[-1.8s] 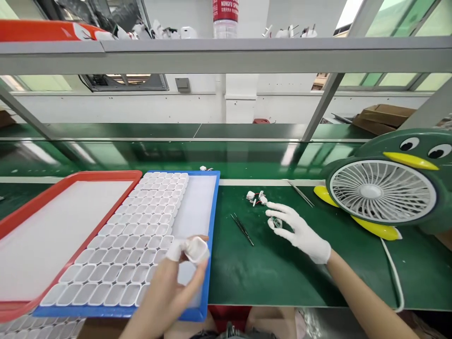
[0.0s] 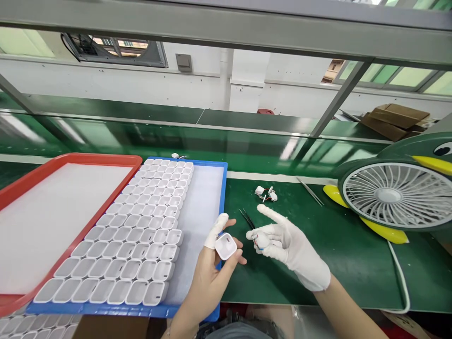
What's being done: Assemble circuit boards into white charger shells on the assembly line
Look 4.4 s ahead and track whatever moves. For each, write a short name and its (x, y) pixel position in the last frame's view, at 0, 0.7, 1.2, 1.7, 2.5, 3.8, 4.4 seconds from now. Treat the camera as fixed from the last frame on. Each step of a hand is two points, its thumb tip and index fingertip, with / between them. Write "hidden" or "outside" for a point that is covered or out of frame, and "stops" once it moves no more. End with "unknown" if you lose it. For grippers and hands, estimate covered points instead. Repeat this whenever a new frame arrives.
white charger shell: (225, 247) (235, 266) (239, 272) (226, 284) (253, 300) (259, 288) (237, 263)
circuit board with wired plug cap: (261, 242) (253, 262) (246, 269) (234, 263) (254, 277) (265, 307) (217, 247)
left hand: (236, 247)/(229, 224) (235, 278)/(233, 247) (238, 282)/(237, 258) (229, 276)/(220, 263) (265, 306)/(262, 300) (263, 307)/(261, 273) (230, 245)/(238, 259)
right hand: (260, 248)/(257, 210) (266, 269)/(255, 241) (253, 276)/(227, 246) (244, 301)/(252, 250) (257, 296)/(257, 293) (271, 308)/(267, 331) (267, 300)/(261, 265)

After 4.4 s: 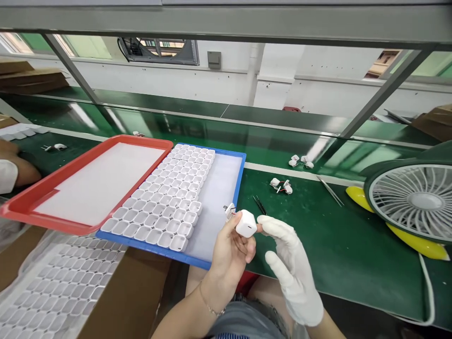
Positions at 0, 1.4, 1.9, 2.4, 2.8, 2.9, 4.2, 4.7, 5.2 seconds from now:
white charger shell: (246, 224) (142, 143) (163, 145) stops
circuit board with wired plug cap: (230, 210) (145, 141) (167, 141) stops
white charger shell: hidden hidden hidden (194, 206) (194, 204) (201, 200) (241, 217) (242, 218) (244, 225)
circuit board with wired plug cap: (309, 164) (309, 164) (319, 171) (337, 183) (362, 199) (338, 200) (263, 209) (255, 217) (253, 225)
left hand: (241, 210)/(247, 222) (146, 134)/(145, 134) unknown
right hand: (268, 254)/(266, 227) (280, 165)/(275, 156) unknown

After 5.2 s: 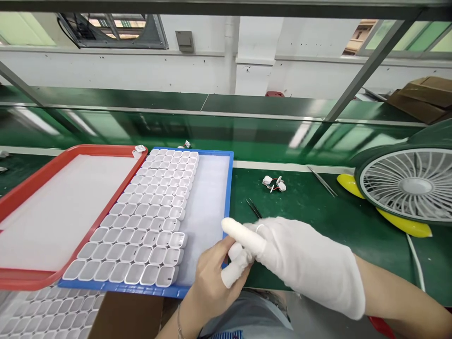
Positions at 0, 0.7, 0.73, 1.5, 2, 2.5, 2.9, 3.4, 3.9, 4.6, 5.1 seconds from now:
white charger shell: (242, 254) (249, 283) (248, 283) (248, 261) (249, 270) (249, 268) (247, 262) (246, 260) (243, 261) (240, 260) (229, 241)
circuit board with wired plug cap: (249, 249) (247, 262) (248, 263) (251, 264) (256, 276) (256, 274) (252, 267) (260, 273) (255, 258) (255, 257) (226, 221)
left hand: (243, 262)/(249, 246) (254, 285)/(249, 270) (254, 286)/(251, 271) (252, 273)/(235, 238) (260, 277)/(257, 251) unknown

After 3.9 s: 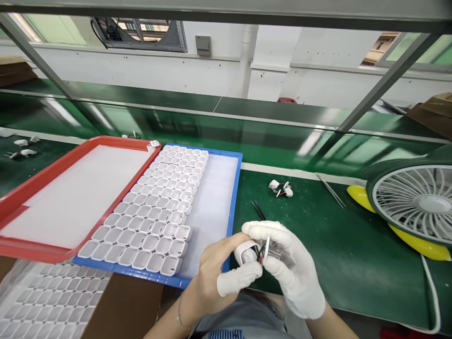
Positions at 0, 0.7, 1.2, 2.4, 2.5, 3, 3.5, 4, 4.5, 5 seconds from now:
white charger shell: (247, 254) (244, 254) (233, 237) (223, 235) (225, 234) (225, 234) (226, 237) (227, 240) (225, 239) (205, 234)
circuit board with wired plug cap: (259, 253) (259, 253) (231, 218) (236, 235) (238, 234) (237, 230) (238, 232) (240, 237) (238, 235) (213, 220)
black tweezers: (258, 210) (258, 210) (258, 210) (262, 261) (254, 254) (258, 238) (265, 240) (268, 246) (265, 246) (284, 223)
left hand: (252, 266)/(258, 240) (251, 266)/(251, 256) (226, 223)/(234, 227) (226, 243)/(210, 221) (227, 243)/(212, 220) (227, 243)/(217, 219) (227, 245)/(221, 223) (226, 249)/(223, 228) (227, 247)/(213, 224) (212, 240)/(200, 226)
right hand: (263, 262)/(254, 233) (263, 263)/(256, 225) (290, 262)/(292, 223) (287, 265)/(268, 257) (281, 262)/(261, 254) (278, 256)/(256, 239) (283, 248)/(254, 238) (284, 247)/(251, 240) (279, 245)/(250, 238) (305, 236)/(286, 220)

